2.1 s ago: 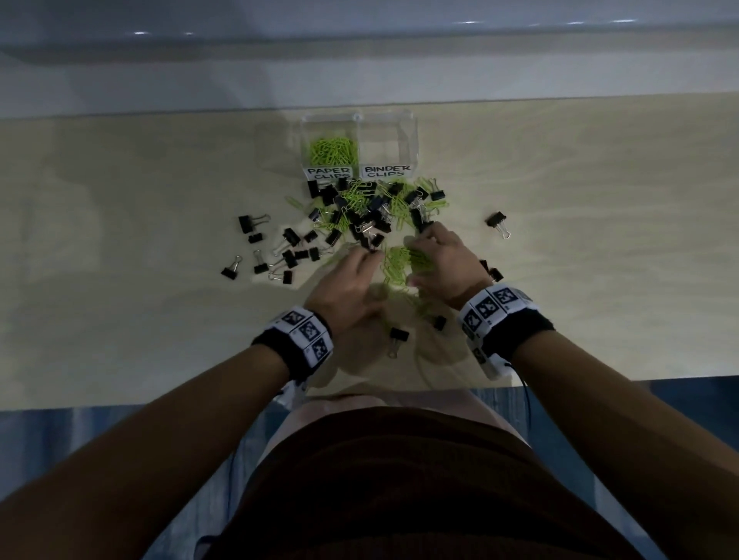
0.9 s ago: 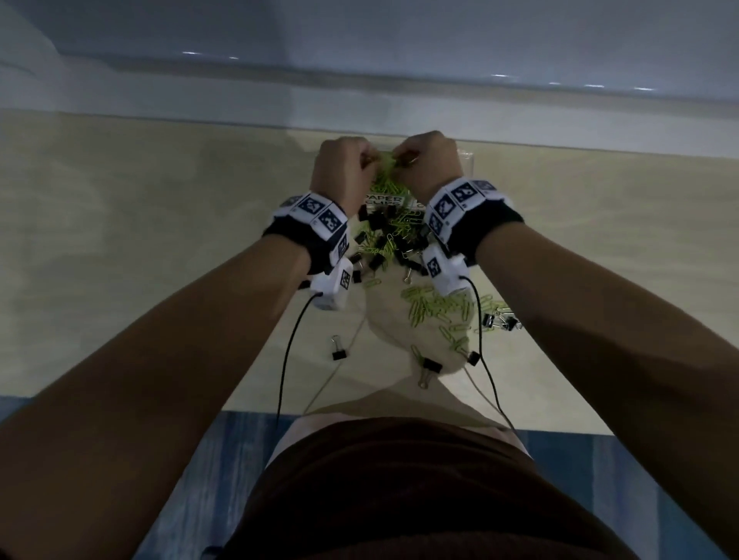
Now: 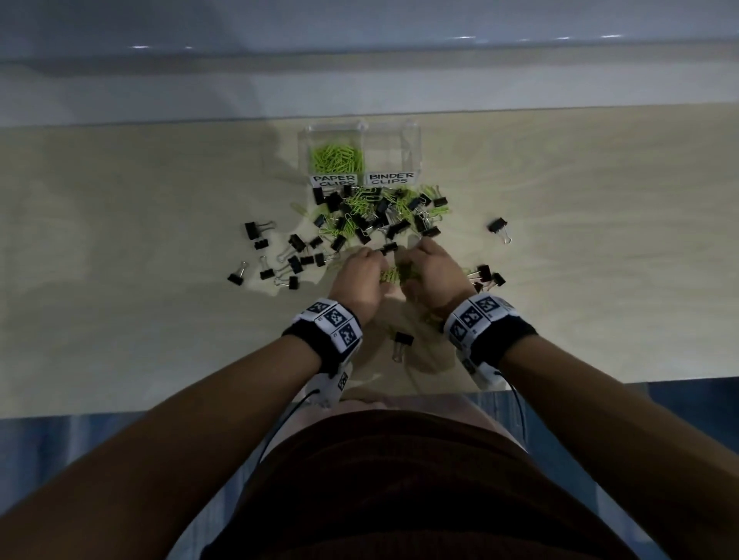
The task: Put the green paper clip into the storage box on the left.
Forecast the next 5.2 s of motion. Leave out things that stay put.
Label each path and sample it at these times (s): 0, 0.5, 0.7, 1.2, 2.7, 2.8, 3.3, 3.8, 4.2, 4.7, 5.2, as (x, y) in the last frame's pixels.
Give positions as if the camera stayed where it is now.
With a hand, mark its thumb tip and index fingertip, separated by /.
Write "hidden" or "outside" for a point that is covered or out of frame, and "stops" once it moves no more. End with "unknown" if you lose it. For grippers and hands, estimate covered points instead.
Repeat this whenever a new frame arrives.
bunch of green paper clips: (394, 275) (394, 265) (386, 204) (342, 150) hidden hidden hidden hidden hidden hidden hidden
bunch of green paper clips: hidden hidden hidden (410, 278) (410, 278) (410, 278) (410, 278) (410, 278) (410, 278) (394, 272) (393, 261)
left hand: (391, 285)/(383, 266) (367, 280)/(371, 275) (359, 253)/(362, 259) (335, 154)/(332, 138) (397, 293)/(394, 289) (412, 307)/(423, 301) (380, 287)/(379, 274) (338, 287)/(333, 261) (349, 302)/(352, 276) (381, 286)/(377, 252) (369, 264)/(376, 253)
right hand: (407, 284)/(400, 262) (413, 272)/(404, 266) (393, 217)/(389, 211) (375, 166)/(364, 152) (444, 291)/(445, 288) (449, 281)/(450, 278) (442, 290)/(433, 275) (482, 288)/(471, 283) (452, 281)/(440, 264) (414, 301)/(413, 263) (399, 270)/(405, 263)

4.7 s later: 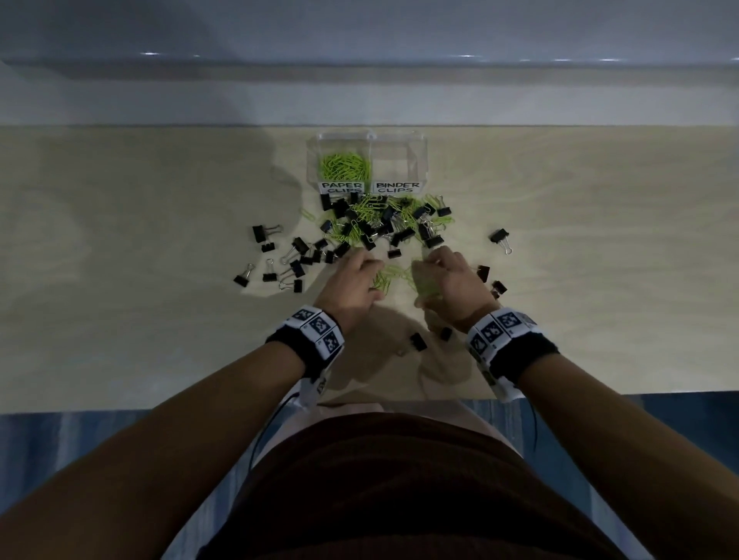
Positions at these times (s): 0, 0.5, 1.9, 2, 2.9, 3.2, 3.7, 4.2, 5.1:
bunch of green paper clips: (398, 278) (398, 267) (409, 275) (409, 275) (390, 274) (391, 281) (398, 280) (340, 152) hidden
left hand: (385, 291)/(381, 258) (373, 270)/(380, 259) (348, 276)/(360, 261) (356, 281)/(364, 257) (390, 279)/(369, 261) (380, 281)/(371, 267) (362, 277)/(366, 266) (329, 146)/(326, 146) (324, 237)/(317, 228)
right hand: (417, 307)/(416, 270) (403, 276)/(409, 270) (432, 253)/(414, 248) (440, 283)/(431, 273) (401, 287)/(402, 261) (411, 285)/(402, 274) (423, 279)/(411, 273) (359, 149)/(356, 148) (360, 240)/(367, 233)

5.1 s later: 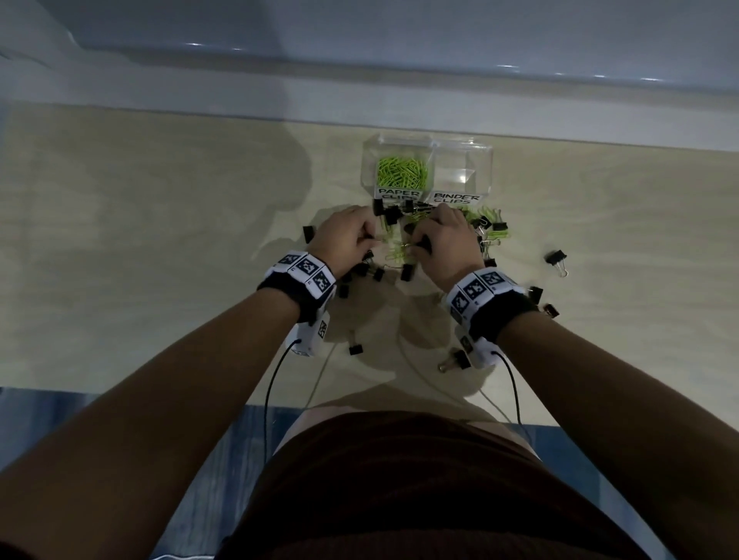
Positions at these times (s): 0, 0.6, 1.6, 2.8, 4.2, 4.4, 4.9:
bunch of green paper clips: hidden hidden (399, 251) (399, 251) (387, 245) (411, 262) (432, 277)
left hand: (375, 244)/(369, 234) (388, 227)/(394, 203) (337, 227)/(338, 219) (370, 274)/(363, 273) (366, 245)/(367, 238) (390, 261)/(395, 253) (423, 293)/(422, 246)
right hand: (412, 251)/(419, 244) (409, 286)/(406, 270) (453, 257)/(455, 247) (526, 267)/(518, 262) (397, 273)/(398, 267) (422, 291)/(418, 279) (438, 310)/(451, 284)

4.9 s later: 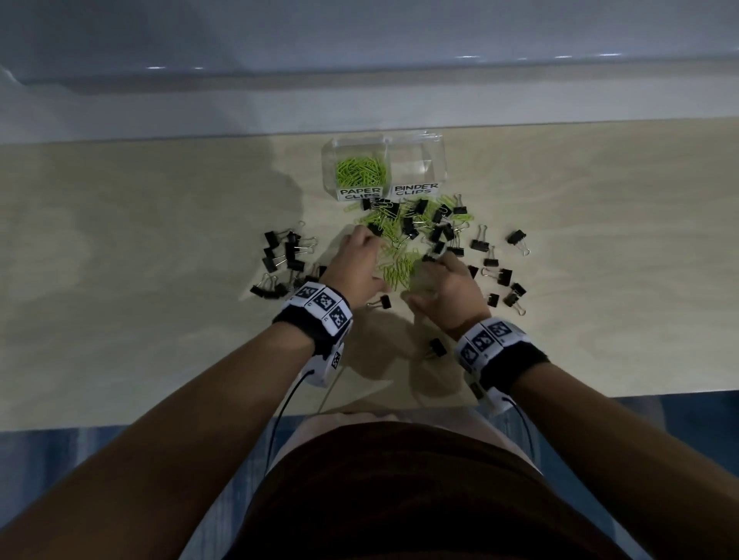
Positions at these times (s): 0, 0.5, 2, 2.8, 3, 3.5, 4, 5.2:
black binder clip: hidden hidden hidden (393, 227) (393, 227) (357, 220) hidden hidden
black binder clip: hidden hidden hidden (367, 208) (367, 208) (367, 208) hidden (319, 224)
left hand: (392, 287)/(386, 242) (400, 268)/(399, 257) (376, 240)/(378, 222) (308, 235)/(308, 219) (374, 226)/(385, 208) (364, 221)/(361, 218) (361, 220)/(377, 196) (323, 219)/(324, 217)
right hand: (408, 302)/(418, 274) (420, 274)/(409, 262) (405, 228)/(403, 224) (485, 241)/(484, 238) (476, 248)/(478, 243) (489, 241)/(485, 239) (432, 245)/(443, 238) (464, 251)/(471, 258)

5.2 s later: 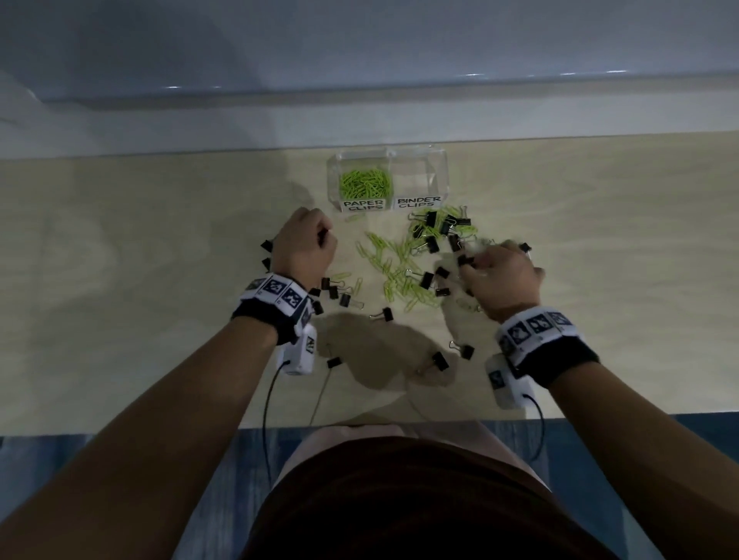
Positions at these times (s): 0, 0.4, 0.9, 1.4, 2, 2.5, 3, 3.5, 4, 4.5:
bunch of green paper clips: (395, 270) (395, 270) (395, 270) (388, 268) (394, 266) (362, 161) hidden hidden hidden hidden
bunch of green paper clips: hidden hidden hidden hidden hidden (408, 260) (408, 260) (384, 266) (412, 268) (412, 271)
left hand: (326, 231)/(327, 229) (341, 249)/(367, 217) (340, 268)/(354, 241) (388, 303)/(374, 235) (376, 265)/(378, 264) (357, 171)/(351, 168) (347, 194)/(348, 188) (373, 280)/(373, 264) (390, 280)/(404, 235) (400, 275)/(394, 268)
right hand: (465, 265)/(473, 271) (426, 287)/(413, 271) (452, 286)/(446, 277) (407, 290)/(399, 247) (416, 269)/(407, 264) (384, 175)/(387, 167) (411, 195)/(398, 189) (410, 285)/(387, 266) (414, 295)/(429, 266) (431, 283)/(430, 281)

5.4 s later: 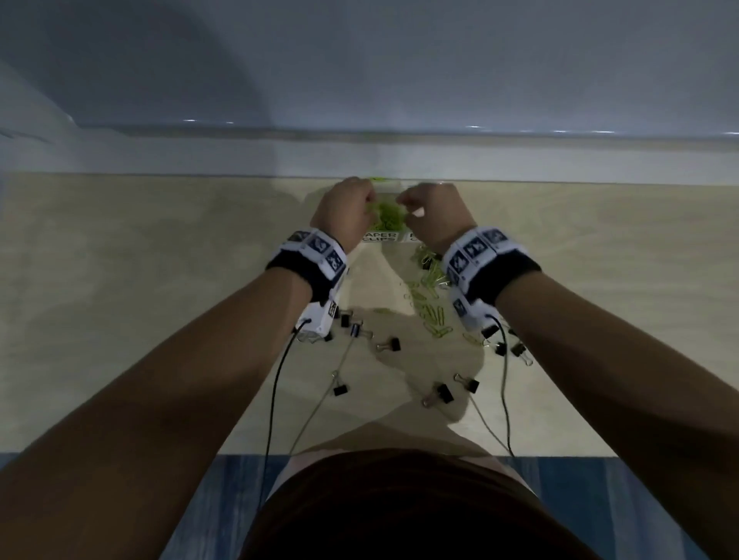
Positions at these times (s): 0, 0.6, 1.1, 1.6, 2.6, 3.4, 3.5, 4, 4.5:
clear plastic storage box: (404, 211) (404, 211) (404, 211) (404, 211) (394, 223) (388, 247) (388, 247) (394, 245) (402, 225)
few green paper clips: (379, 179) (379, 179) (379, 179) (379, 179) (379, 179) hidden hidden hidden (382, 222)
left hand: (373, 208)/(373, 202) (383, 309)/(389, 307) (395, 280)/(394, 280) (367, 216)/(359, 203) (362, 223)/(355, 223) (343, 252)/(341, 250) (341, 254)/(339, 252) (349, 255)/(345, 253) (355, 232)/(354, 228)
right hand: (411, 215)/(399, 206) (444, 337)/(423, 314) (438, 322)/(429, 318) (404, 223)/(397, 211) (349, 196)/(358, 192) (377, 192)/(373, 182) (375, 189)/(369, 177) (374, 187)/(372, 191) (387, 218)/(385, 221)

